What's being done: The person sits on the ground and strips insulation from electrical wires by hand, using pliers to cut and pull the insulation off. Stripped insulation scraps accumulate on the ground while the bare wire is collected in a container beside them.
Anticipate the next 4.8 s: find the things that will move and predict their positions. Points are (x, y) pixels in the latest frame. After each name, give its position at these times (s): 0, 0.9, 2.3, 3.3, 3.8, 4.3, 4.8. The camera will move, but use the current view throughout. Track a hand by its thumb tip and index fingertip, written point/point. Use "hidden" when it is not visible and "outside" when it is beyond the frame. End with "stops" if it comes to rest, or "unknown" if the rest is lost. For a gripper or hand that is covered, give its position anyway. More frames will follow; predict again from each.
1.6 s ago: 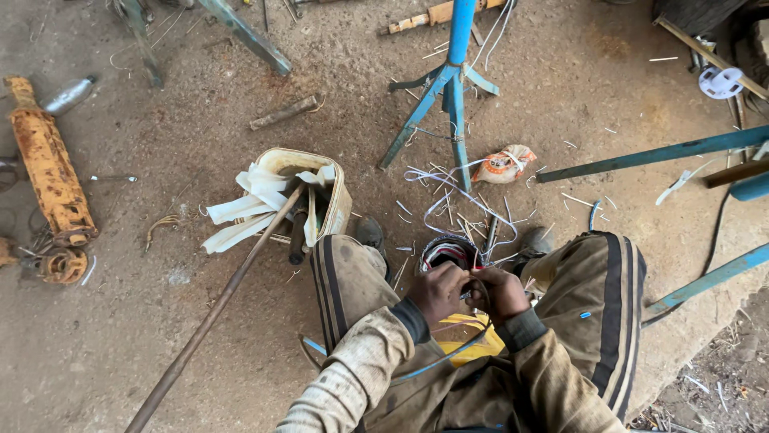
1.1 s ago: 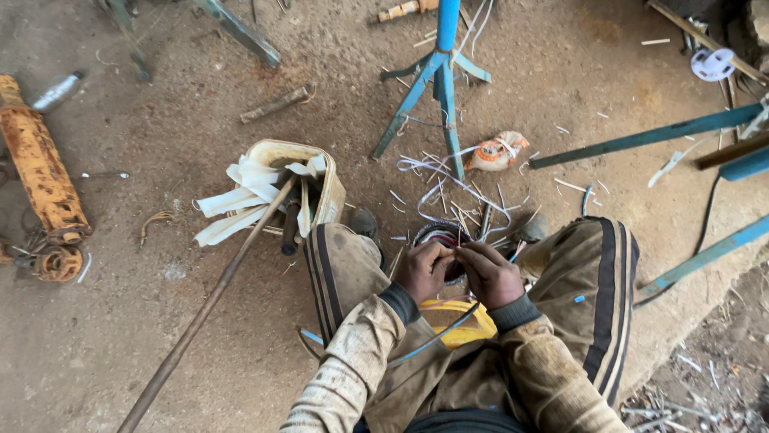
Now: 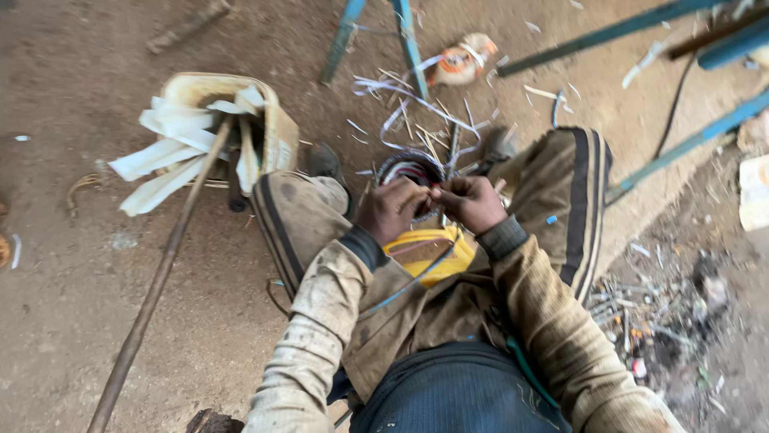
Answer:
blue-grey electrical cable: (417, 278) (400, 275) (401, 273) (394, 276) (394, 272) (389, 275) (399, 272)
left hand: (423, 196)/(422, 194) (408, 189)/(409, 184) (406, 191)/(402, 188) (404, 187)/(399, 186) (402, 183)/(400, 181) (402, 186)/(396, 184) (404, 184)/(403, 182)
right hand: (436, 196)/(436, 199) (421, 188)/(422, 190) (420, 193)/(418, 185) (417, 194)/(416, 183) (418, 191)/(426, 168) (415, 194)/(409, 175) (418, 193)/(414, 186)

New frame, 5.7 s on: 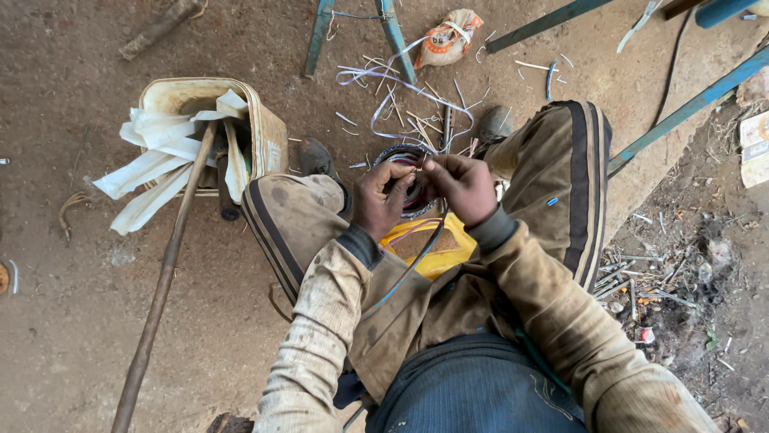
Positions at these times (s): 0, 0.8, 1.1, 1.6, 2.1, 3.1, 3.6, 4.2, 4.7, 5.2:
blue-grey electrical cable: (411, 267) (408, 272) (409, 269) (408, 270) (404, 273) (391, 272) (398, 270) (405, 269) (418, 282) (462, 251)
left hand: (412, 174)/(409, 172) (414, 175)/(411, 173) (412, 175)/(412, 174) (409, 179)/(408, 176) (405, 178)/(406, 176) (402, 165)/(402, 164) (406, 168)/(404, 164) (403, 175)/(407, 164) (404, 204)/(397, 195) (476, 290)/(469, 272)
right hand: (427, 167)/(425, 165) (427, 177)/(429, 172) (430, 185)/(428, 171) (424, 173)/(423, 176) (422, 182)/(421, 164) (418, 174)/(413, 154) (422, 160)/(420, 164) (427, 166)/(422, 172) (498, 194)/(488, 188) (476, 218)/(461, 206)

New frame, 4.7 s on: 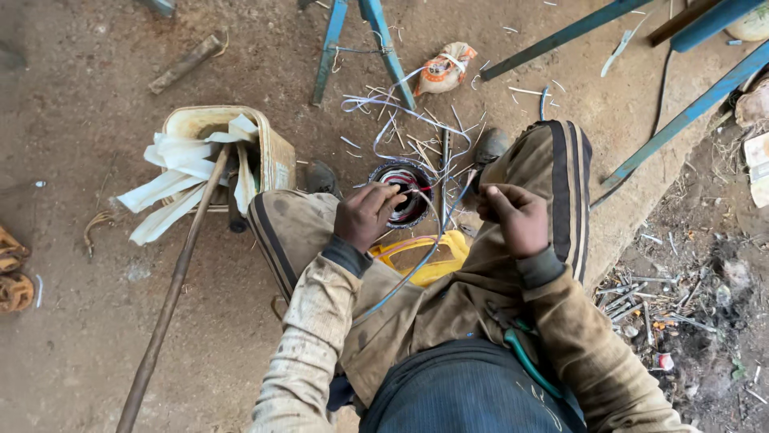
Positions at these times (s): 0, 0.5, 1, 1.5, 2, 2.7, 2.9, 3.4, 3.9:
blue-grey electrical cable: (415, 271) (455, 241) (450, 285) (442, 290) (465, 213) (427, 261) (425, 262) (395, 235) (406, 254)
left hand: (401, 199)/(395, 191) (466, 272)/(460, 256) (461, 221)/(453, 218) (405, 178)/(416, 187) (473, 228)/(450, 233) (450, 170)/(454, 169) (435, 143)/(444, 137) (430, 146)/(433, 147) (432, 167)/(453, 143)
right hand: (489, 191)/(480, 188) (468, 213)/(455, 204) (454, 239)/(444, 239) (461, 241)/(444, 236) (475, 178)/(461, 168) (467, 162)/(454, 165) (463, 170)/(452, 166) (443, 143)/(438, 141) (463, 175)/(460, 179)

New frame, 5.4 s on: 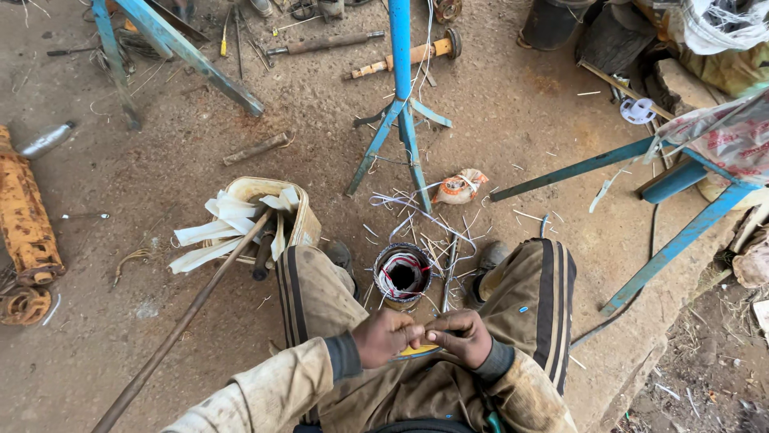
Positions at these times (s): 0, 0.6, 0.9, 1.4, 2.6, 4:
blue-grey electrical cable: (421, 351) (418, 343) (418, 348) (385, 365) (406, 386) (417, 365)
left hand: (418, 332)/(411, 339) (410, 340)/(414, 321) (421, 330)/(425, 343) (295, 385)/(283, 372) (425, 242)/(426, 230) (441, 250)/(447, 247)
right hand: (431, 339)/(425, 335) (427, 334)/(422, 332) (435, 338)/(428, 335) (463, 296)/(452, 292) (460, 269)/(457, 258) (455, 259)/(453, 253)

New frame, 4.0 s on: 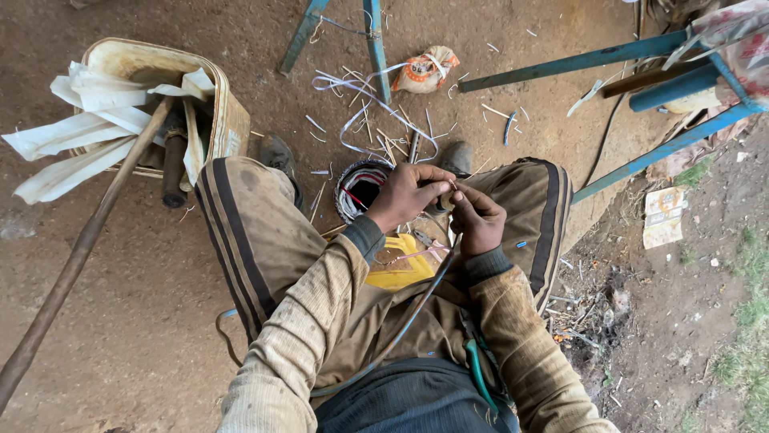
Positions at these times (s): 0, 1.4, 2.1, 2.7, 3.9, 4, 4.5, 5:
blue-grey electrical cable: (415, 314) (411, 321) (425, 293) (422, 296) (414, 301) (414, 300) (412, 301) (415, 295)
left hand: (448, 186)/(452, 181) (446, 199)/(446, 195) (445, 202)/(440, 197) (438, 190)/(438, 162) (445, 202)/(443, 199) (439, 203)/(437, 199) (434, 203)/(433, 204) (438, 203)/(430, 200)
right hand: (459, 195)/(455, 185) (461, 197)/(456, 204) (451, 196)/(446, 202) (448, 198)/(446, 194) (452, 194)/(449, 204) stops

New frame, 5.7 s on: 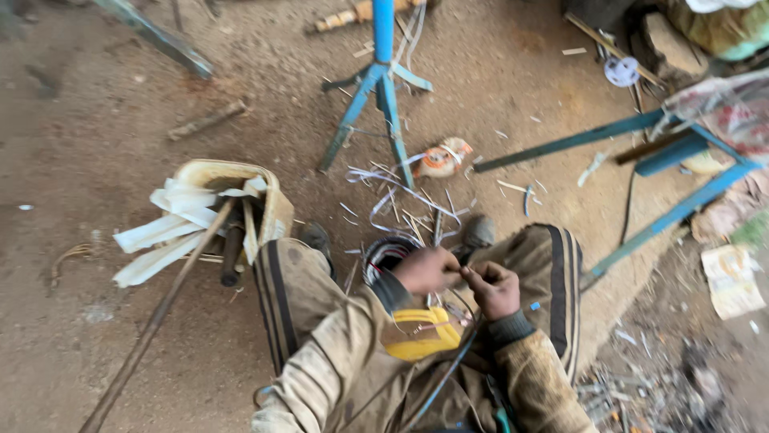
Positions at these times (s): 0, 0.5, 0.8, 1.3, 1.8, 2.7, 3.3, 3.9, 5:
blue-grey electrical cable: (445, 378) (427, 402) (428, 406) (426, 400) (426, 402) (428, 389) (423, 405) (423, 398) (423, 397)
left hand: (459, 278)/(457, 269) (453, 279)/(459, 281) (459, 285)/(460, 278) (453, 275)/(445, 274) (451, 274)/(444, 272) (456, 259)/(455, 258) (456, 274)/(453, 273) (454, 266)/(450, 267) (449, 268)/(448, 270)
right hand: (465, 269)/(474, 281) (465, 274)/(463, 279) (471, 274)/(477, 288) (465, 280)/(472, 268) (460, 279)/(461, 271) (461, 269)/(465, 261) (466, 269)/(461, 272) (463, 273)/(467, 260) (457, 281)/(461, 270)

